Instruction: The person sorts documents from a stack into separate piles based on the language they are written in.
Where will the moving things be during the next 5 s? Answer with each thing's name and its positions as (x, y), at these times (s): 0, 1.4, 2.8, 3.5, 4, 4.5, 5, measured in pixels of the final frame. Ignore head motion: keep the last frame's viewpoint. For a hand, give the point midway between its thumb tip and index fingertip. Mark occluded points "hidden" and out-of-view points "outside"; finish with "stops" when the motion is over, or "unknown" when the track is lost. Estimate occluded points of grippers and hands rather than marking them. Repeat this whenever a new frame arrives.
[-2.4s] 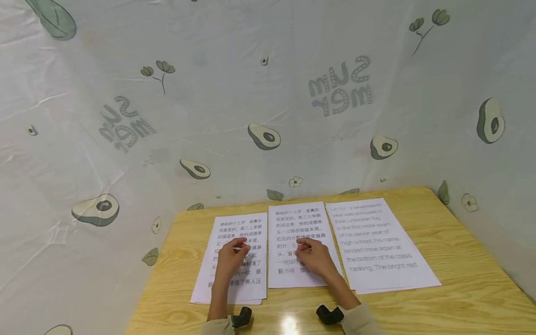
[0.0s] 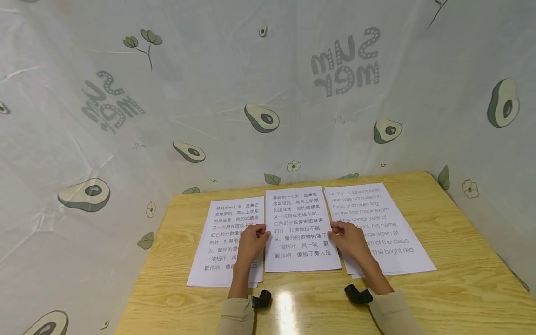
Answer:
white sheet with Chinese text: (299, 227) (299, 227) (298, 224) (272, 232) (252, 237) (235, 240) (231, 240)
left hand: (273, 230) (274, 230) (270, 225) (245, 233) (225, 238) (208, 241) (203, 242)
right hand: (335, 229) (335, 231) (333, 225) (308, 235) (287, 239) (270, 241) (265, 241)

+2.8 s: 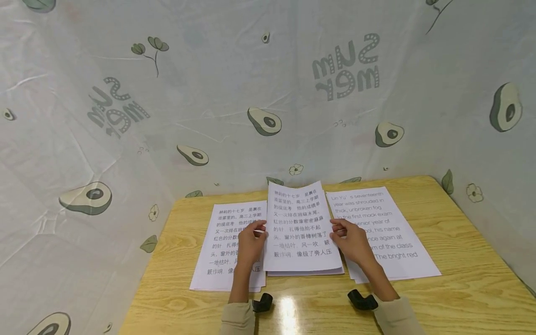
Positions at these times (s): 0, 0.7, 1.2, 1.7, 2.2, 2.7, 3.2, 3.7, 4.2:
white sheet with Chinese text: (300, 227) (274, 235) (254, 240) (237, 243) stops
left hand: (272, 228) (247, 236) (228, 241) (210, 244) (205, 245) (206, 246) (204, 242) (228, 234) (256, 230)
right hand: (335, 228) (310, 238) (290, 242) (272, 244) (267, 244) (267, 246) (269, 242) (295, 237) (322, 233)

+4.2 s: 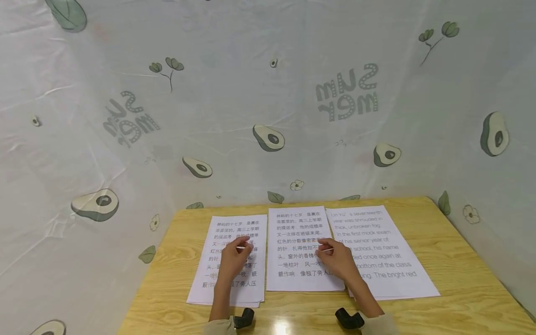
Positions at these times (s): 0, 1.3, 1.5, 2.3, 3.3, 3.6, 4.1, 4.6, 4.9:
white sheet with Chinese text: (301, 246) (301, 246) (302, 246) (302, 246) (302, 239) (302, 239) (300, 240) (284, 245) (273, 248)
left hand: (256, 242) (276, 246) (275, 246) (278, 244) (274, 241) (274, 241) (271, 243) (256, 249) (245, 252)
right hand: (322, 247) (340, 249) (339, 250) (336, 247) (339, 243) (339, 243) (336, 244) (321, 251) (310, 255)

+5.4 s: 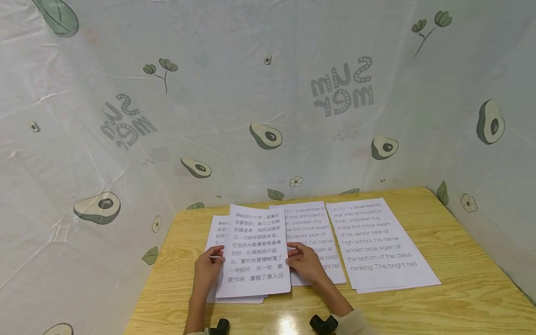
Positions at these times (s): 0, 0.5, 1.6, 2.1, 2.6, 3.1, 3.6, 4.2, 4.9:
white sheet with Chinese text: (255, 250) (241, 252) (237, 253) stops
left hand: (228, 253) (215, 254) (210, 255) (205, 251) (236, 245) (268, 242) (276, 239) (275, 240) (278, 245)
right hand: (291, 253) (277, 255) (271, 256) (276, 247) (295, 246) (320, 243) (338, 237) (340, 240) (337, 243)

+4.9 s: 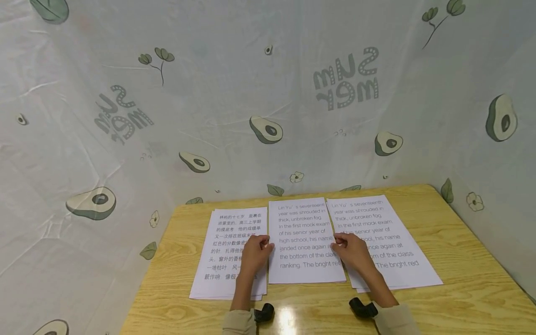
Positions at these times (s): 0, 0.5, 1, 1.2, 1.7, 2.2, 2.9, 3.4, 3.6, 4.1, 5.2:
white sheet with English text: (302, 238) (302, 238) (302, 239) (302, 239) (303, 235) (301, 230) (329, 232) (355, 235) (363, 235) (379, 236) (375, 239)
left hand: (277, 241) (274, 240) (276, 241) (277, 239) (276, 237) (274, 234) (299, 235) (324, 237) (332, 237) (346, 237) (319, 235)
right hand: (338, 241) (339, 239) (337, 240) (336, 239) (338, 235) (339, 233) (367, 234) (393, 236) (402, 236) (419, 237) (391, 238)

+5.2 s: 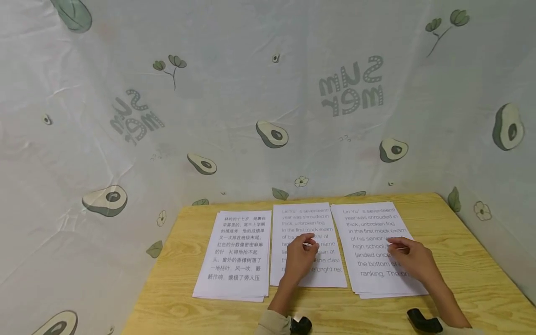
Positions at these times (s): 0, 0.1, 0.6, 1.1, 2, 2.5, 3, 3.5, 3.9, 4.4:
left hand: (323, 239) (316, 240) (289, 239) (279, 240) (278, 242) (278, 244) (279, 245) (281, 242) stops
right hand: (395, 244) (386, 244) (356, 240) (346, 241) (345, 243) (343, 246) (340, 247) (337, 243) (340, 242) (343, 239)

